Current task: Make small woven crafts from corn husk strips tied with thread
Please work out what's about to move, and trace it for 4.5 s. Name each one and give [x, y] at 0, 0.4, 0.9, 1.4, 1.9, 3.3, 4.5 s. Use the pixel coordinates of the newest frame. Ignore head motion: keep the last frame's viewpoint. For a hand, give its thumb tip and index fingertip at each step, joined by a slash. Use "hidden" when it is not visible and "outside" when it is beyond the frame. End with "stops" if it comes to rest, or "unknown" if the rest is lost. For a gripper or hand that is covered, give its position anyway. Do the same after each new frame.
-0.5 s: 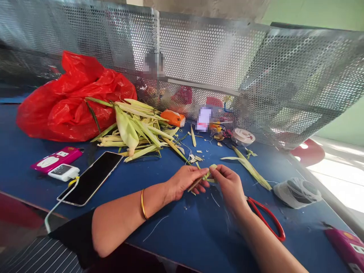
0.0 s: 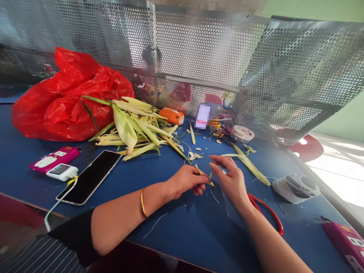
small woven corn husk piece: [207, 179] [206, 176] [200, 169] [200, 168] [200, 164] [198, 166] [202, 164]
left hand: [213, 180]/[208, 184] [214, 184]/[207, 191] [202, 157]/[207, 170] [204, 166]/[202, 169] [208, 168]/[205, 167] [205, 163]/[202, 166] [206, 167]/[206, 164]
right hand: [210, 164]/[208, 159] [205, 170]/[206, 175] [216, 159]/[211, 167] [209, 166]/[211, 176] [200, 176]/[196, 178] [211, 166]/[208, 165] [199, 173]/[199, 182]

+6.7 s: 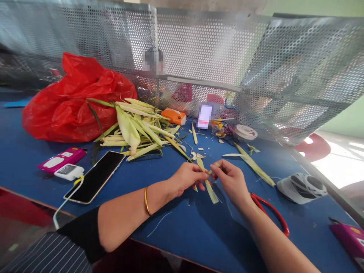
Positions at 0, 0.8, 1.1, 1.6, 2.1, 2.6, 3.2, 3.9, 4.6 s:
small woven corn husk piece: [207, 174] [205, 169] [203, 169] [205, 166] [208, 170] [207, 170] [208, 166] [202, 167] [209, 169]
left hand: [213, 175]/[210, 177] [209, 172]/[207, 178] [206, 168]/[211, 171] [212, 171]/[215, 169] [209, 173]/[215, 170] [209, 165]/[215, 170] [214, 168]/[214, 166] [208, 165]/[207, 162] [209, 172]/[213, 171]
right hand: [210, 164]/[213, 172] [209, 171]/[207, 175] [208, 172]/[204, 173] [201, 178]/[196, 180] [211, 167]/[211, 172] [210, 167]/[211, 170] [211, 166]/[212, 171] [215, 173]/[207, 164] [211, 166]/[215, 175]

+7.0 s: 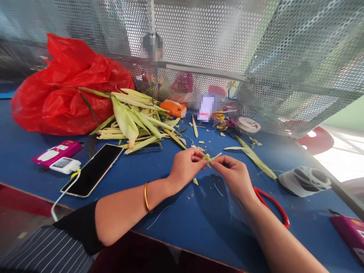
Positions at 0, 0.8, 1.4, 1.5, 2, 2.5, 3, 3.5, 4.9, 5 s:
small woven corn husk piece: [208, 159] [211, 167] [214, 168] [215, 168] [214, 170] [210, 161] [206, 158] stops
left hand: [208, 161]/[205, 159] [210, 170]/[210, 170] [213, 173]/[218, 163] [213, 173]/[220, 162] [210, 173]/[216, 171] [211, 165]/[212, 163] [208, 158]/[204, 155] [209, 157]/[210, 155] [204, 156]/[206, 151] [205, 157]/[207, 153]
right hand: [209, 161]/[212, 166] [211, 160]/[212, 165] [214, 157]/[215, 162] [215, 158]/[216, 162] [212, 160]/[212, 163] [213, 156]/[215, 163] [205, 163]/[205, 165] [203, 163]/[201, 165] [211, 156]/[209, 162] [209, 157]/[209, 162]

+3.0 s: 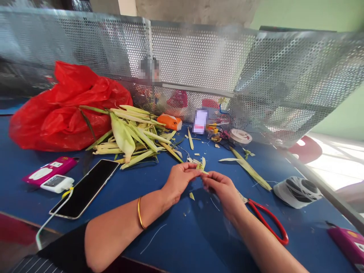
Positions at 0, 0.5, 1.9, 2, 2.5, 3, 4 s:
left hand: [204, 171]/[200, 168] [204, 170]/[205, 168] [199, 169]/[201, 164] [200, 170]/[203, 166] [203, 174]/[203, 167] [204, 170]/[202, 167] [209, 174]/[206, 177]
right hand: [200, 177]/[201, 178] [199, 177]/[197, 179] [206, 170]/[205, 175] [204, 171]/[205, 175] [211, 175]/[211, 179] [204, 174]/[205, 179] [208, 169]/[209, 175]

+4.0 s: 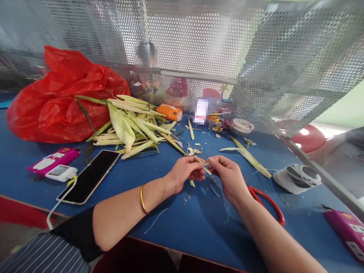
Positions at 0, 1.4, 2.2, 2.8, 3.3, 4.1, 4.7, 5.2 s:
small woven corn husk piece: [205, 164] [203, 160] [200, 158] [203, 164] [202, 159] [205, 166] [204, 165] [201, 165]
left hand: [209, 162]/[206, 166] [205, 159]/[207, 162] [204, 159]/[205, 159] [205, 159]/[209, 166] [204, 161]/[204, 162] [211, 166]/[208, 169] [206, 161]/[208, 164] [205, 176]/[210, 179]
right hand: [208, 157]/[209, 163] [220, 155]/[216, 163] [199, 170]/[199, 179] [209, 157]/[208, 160] [203, 162]/[207, 175] [208, 159]/[211, 167] [219, 152]/[215, 153] [203, 164]/[203, 167]

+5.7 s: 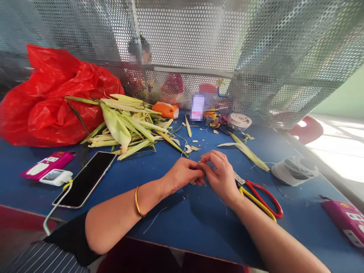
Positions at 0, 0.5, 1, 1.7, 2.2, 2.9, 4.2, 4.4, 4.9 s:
small woven corn husk piece: [200, 164] [196, 157] [199, 159] [200, 161] [200, 161] [203, 169] [195, 158] stops
left hand: [204, 176]/[207, 181] [201, 152]/[199, 157] [201, 157]/[199, 157] [203, 156]/[203, 163] [202, 160]/[203, 162] [207, 167]/[204, 170] [199, 159]/[195, 156] [198, 158]/[195, 155] [194, 153]/[194, 156]
right hand: [202, 162]/[202, 167] [203, 157]/[203, 163] [206, 159]/[206, 166] [210, 151]/[204, 156] [210, 154]/[209, 157] [211, 153]/[209, 156] [195, 164]/[201, 176] [195, 164]/[200, 175] [196, 161]/[197, 169]

